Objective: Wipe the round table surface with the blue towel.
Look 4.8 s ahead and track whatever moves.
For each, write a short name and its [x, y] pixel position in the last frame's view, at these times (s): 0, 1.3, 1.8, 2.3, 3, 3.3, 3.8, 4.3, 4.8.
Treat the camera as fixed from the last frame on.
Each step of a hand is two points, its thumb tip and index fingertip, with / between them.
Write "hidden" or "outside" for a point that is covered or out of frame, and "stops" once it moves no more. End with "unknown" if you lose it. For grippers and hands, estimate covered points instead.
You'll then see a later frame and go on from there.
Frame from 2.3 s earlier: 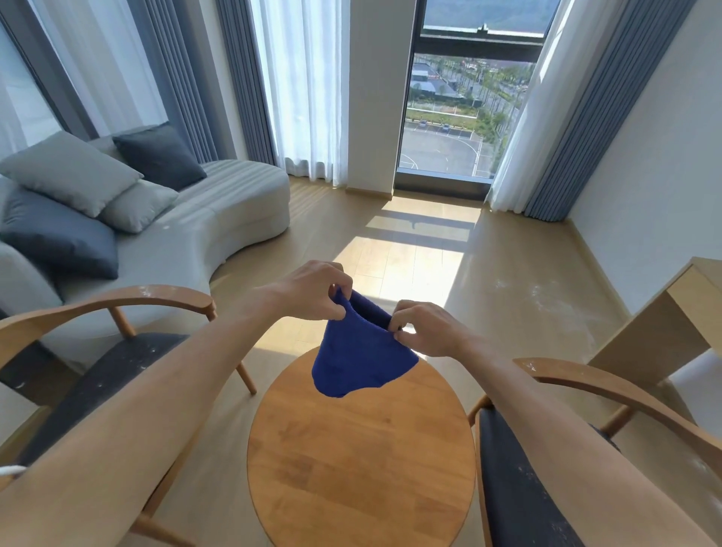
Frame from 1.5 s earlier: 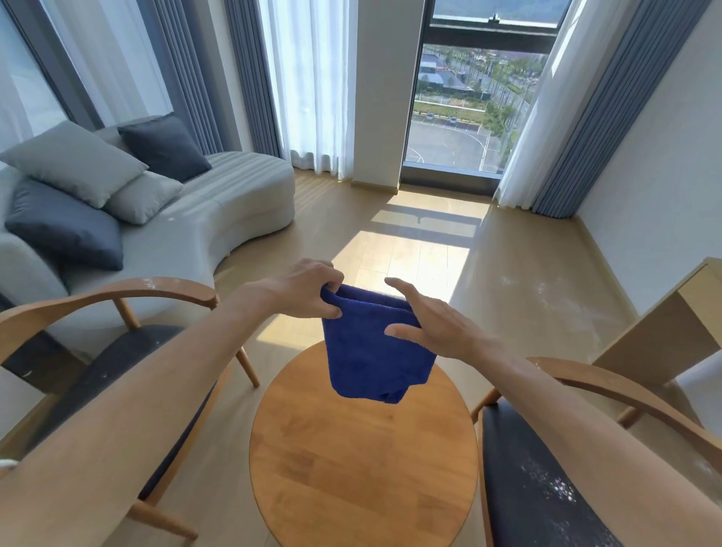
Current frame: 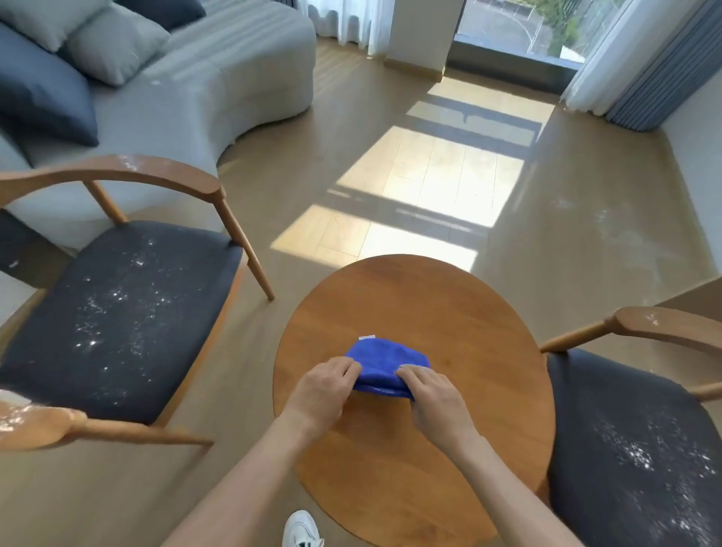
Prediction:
blue towel: [385, 367] [436, 421] [485, 399] [305, 378] [402, 439] [494, 466] [412, 486] [340, 467] [496, 462]
left hand: [329, 400]/[348, 390] [282, 377]/[270, 377] [267, 374]/[277, 386] [245, 373]/[265, 377] [298, 381]/[276, 373] [290, 379]/[268, 375] [281, 382]/[270, 375] [298, 376]/[280, 366] [335, 370]/[321, 352]
right hand: [418, 406]/[400, 384] [405, 434]/[420, 395] [447, 374]/[491, 363] [273, 391]/[283, 353] [373, 452]/[378, 410] [455, 468]/[476, 432] [365, 489]/[397, 443] [307, 489]/[321, 434] [459, 452]/[492, 428]

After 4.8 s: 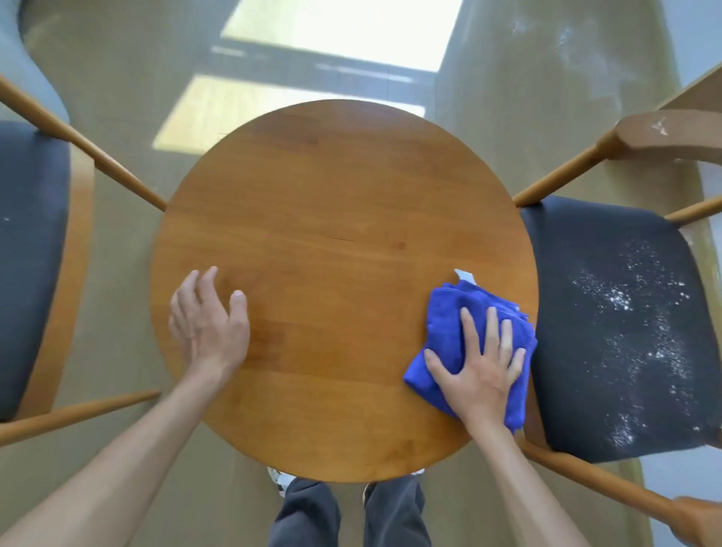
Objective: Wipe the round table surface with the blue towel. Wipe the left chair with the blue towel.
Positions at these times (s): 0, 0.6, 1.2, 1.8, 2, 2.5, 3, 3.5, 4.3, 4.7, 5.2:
blue towel: [474, 352] [478, 247] [356, 135] [222, 270] [230, 329] [52, 464] outside outside outside outside outside
left hand: [237, 291]/[213, 271] [246, 264]/[234, 240] [204, 249]/[185, 228] [147, 279]/[126, 261] [110, 312]/[81, 290] outside outside outside outside outside outside
right hand: [428, 351]/[465, 313] [435, 222]/[484, 210] [310, 134]/[342, 96] [174, 297]/[176, 263] [189, 360]/[179, 334] [66, 435]/outside outside outside outside outside outside

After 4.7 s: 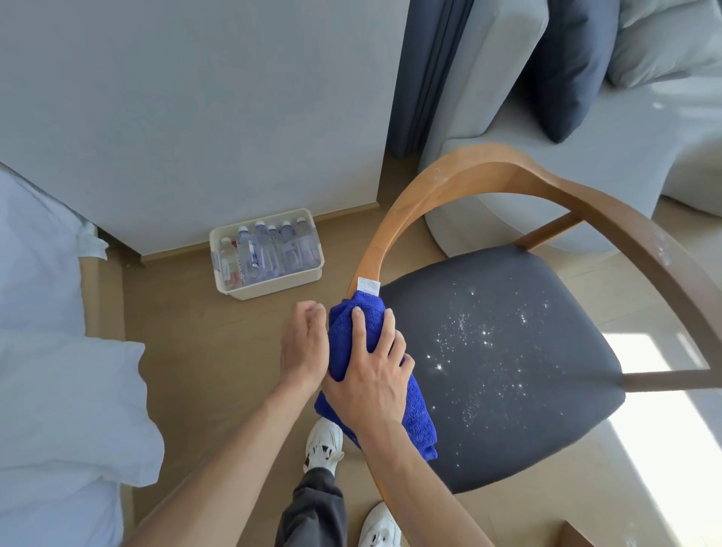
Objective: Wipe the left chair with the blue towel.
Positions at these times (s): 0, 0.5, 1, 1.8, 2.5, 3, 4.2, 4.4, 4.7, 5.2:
blue towel: [375, 374] [375, 269] [416, 197] [543, 186] [622, 231] [695, 310] [634, 368] [642, 350] [644, 326] [676, 262]
left hand: [315, 305]/[326, 309] [331, 243]/[342, 261] [367, 206]/[378, 225] [460, 185]/[436, 156] [497, 193]/[500, 144] [538, 214]/[546, 170] [611, 327]/[599, 319] [631, 322]/[624, 323] [620, 289]/[626, 288] [634, 203]/[640, 194]
right hand: [326, 363]/[359, 317] [340, 243]/[373, 216] [391, 191]/[410, 166] [537, 169]/[545, 157] [600, 231]/[620, 202] [661, 308]/[698, 279] [683, 360]/[667, 338] [696, 346]/[668, 319] [705, 320]/[669, 305] outside

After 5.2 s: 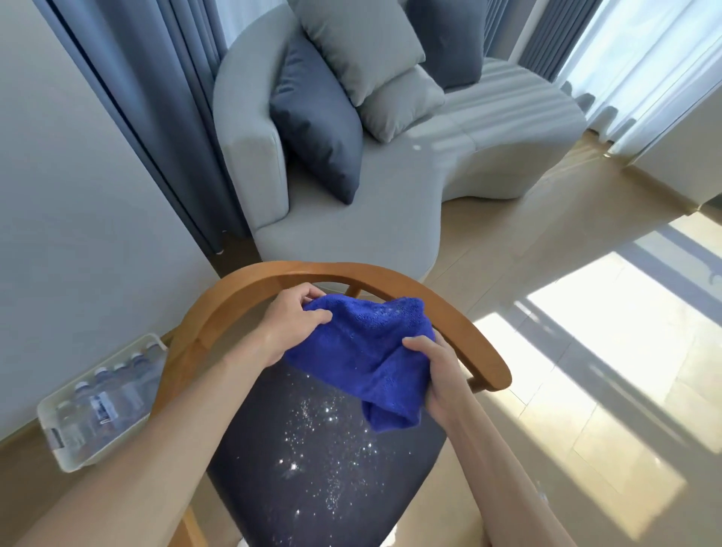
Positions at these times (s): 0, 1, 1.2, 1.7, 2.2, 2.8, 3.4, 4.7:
blue towel: [367, 353] [336, 251] [333, 239] [354, 252] [357, 300] [355, 292] [350, 276] [357, 215]
left hand: [328, 313]/[330, 305] [263, 146]/[270, 131] [255, 130]/[260, 106] [189, 173]/[199, 159] [171, 243]/[254, 236] [192, 256]/[211, 229] [242, 197]/[269, 154] [455, 3]/[402, 26]
right hand: [399, 345]/[397, 323] [396, 290]/[390, 231] [412, 286]/[400, 241] [455, 243]/[467, 234] [464, 233]/[473, 229] [476, 284]/[474, 256] [459, 323]/[434, 292] outside/[428, 21]

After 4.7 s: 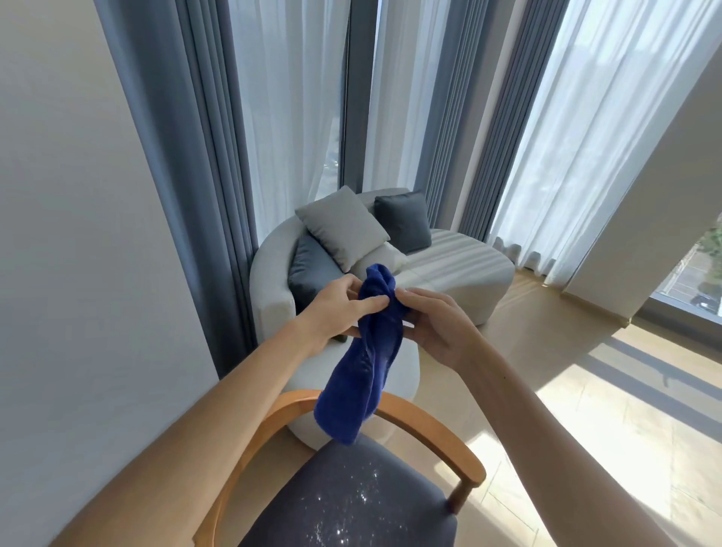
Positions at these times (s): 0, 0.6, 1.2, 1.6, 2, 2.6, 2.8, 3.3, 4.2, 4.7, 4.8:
blue towel: [364, 355] [346, 407] [355, 465] [398, 487] [411, 525] [372, 500] [361, 518] [354, 513] [357, 500] [371, 509] [378, 495]
left hand: [385, 301]/[373, 299] [323, 344]/[319, 334] [275, 375]/[278, 383] [308, 390]/[298, 412] [310, 402]/[311, 418] [292, 412]/[288, 425] [292, 426]/[283, 438] [285, 413]/[277, 428] [311, 399]/[307, 421] [347, 414]/[375, 416] [331, 404]/[354, 405]
right hand: [392, 295]/[380, 299] [416, 317]/[410, 333] [466, 417]/[466, 418] [507, 428]/[502, 435] [515, 447]/[505, 439] [482, 432]/[471, 438] [472, 424]/[463, 444] [460, 426]/[454, 434] [435, 415]/[428, 430] [395, 452]/[392, 439] [414, 442]/[396, 424]

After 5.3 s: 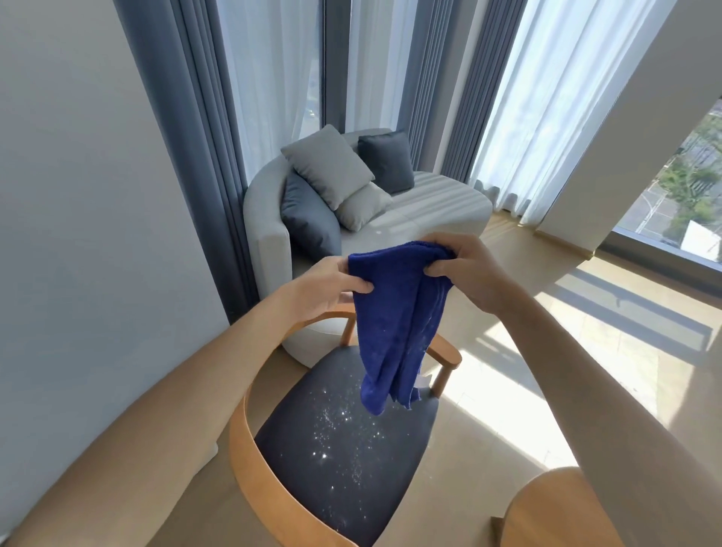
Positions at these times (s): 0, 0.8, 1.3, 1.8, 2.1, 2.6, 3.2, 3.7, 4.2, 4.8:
blue towel: [397, 318] [389, 289] [374, 299] [386, 314] [389, 322] [381, 316] [382, 313] [390, 300] [380, 352] [362, 440]
left hand: [370, 289]/[383, 268] [349, 224]/[358, 218] [348, 220]/[356, 221] [348, 257]/[359, 241] [345, 252]/[352, 236] [353, 278]/[356, 237] [358, 259]/[350, 245] [355, 267]/[354, 263] [348, 307]/[352, 308] [330, 413]/[332, 411]
right hand: [432, 276]/[409, 256] [437, 240]/[441, 233] [423, 286]/[419, 275] [420, 290]/[418, 266] [423, 279]/[423, 259] [430, 294]/[420, 272] [427, 290]/[436, 264] [438, 282]/[432, 285] [412, 350]/[416, 325] [391, 442]/[392, 431]

